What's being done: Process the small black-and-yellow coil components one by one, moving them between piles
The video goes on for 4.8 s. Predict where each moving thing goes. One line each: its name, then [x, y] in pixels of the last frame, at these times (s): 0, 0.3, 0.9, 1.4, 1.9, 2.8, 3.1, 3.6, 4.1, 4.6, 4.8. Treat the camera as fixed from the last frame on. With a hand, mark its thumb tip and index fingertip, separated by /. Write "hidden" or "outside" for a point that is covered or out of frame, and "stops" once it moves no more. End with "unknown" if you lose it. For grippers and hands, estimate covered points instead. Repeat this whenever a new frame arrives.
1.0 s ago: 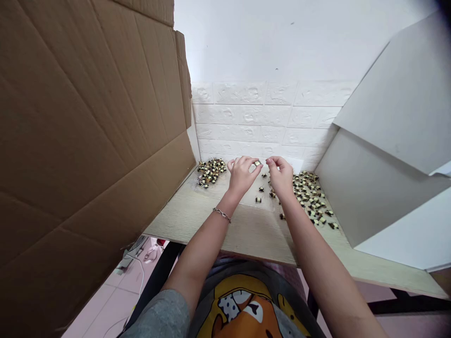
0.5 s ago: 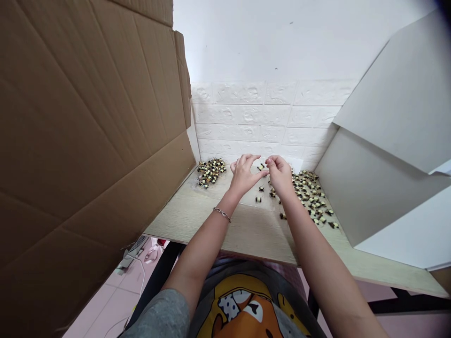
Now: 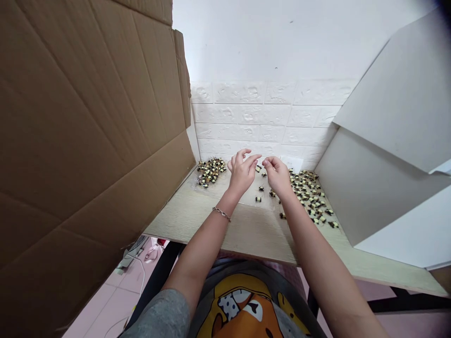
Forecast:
small black-and-yellow coil component: [258, 169] [259, 170] [255, 168] [261, 171] [267, 163] [255, 161] [257, 162] [257, 162] [257, 162] [253, 161] [253, 160]
left hand: [256, 162]/[261, 157] [258, 163]/[259, 164] [252, 161]/[254, 165] [256, 158]/[254, 154] [275, 188]/[264, 168] [265, 161]/[260, 156] [265, 162]/[262, 157] [264, 164]/[260, 157] [262, 162]/[261, 155] [254, 162]/[258, 155] [254, 161]/[256, 153]
right hand: [265, 161]/[263, 164] [264, 162]/[263, 165] [262, 163]/[261, 168] [266, 160]/[265, 165] [274, 154]/[272, 159] [269, 155]/[267, 159] [270, 155]/[268, 159] [272, 156]/[269, 159] [265, 158]/[263, 160] [255, 167]/[253, 168] [255, 168]/[253, 166]

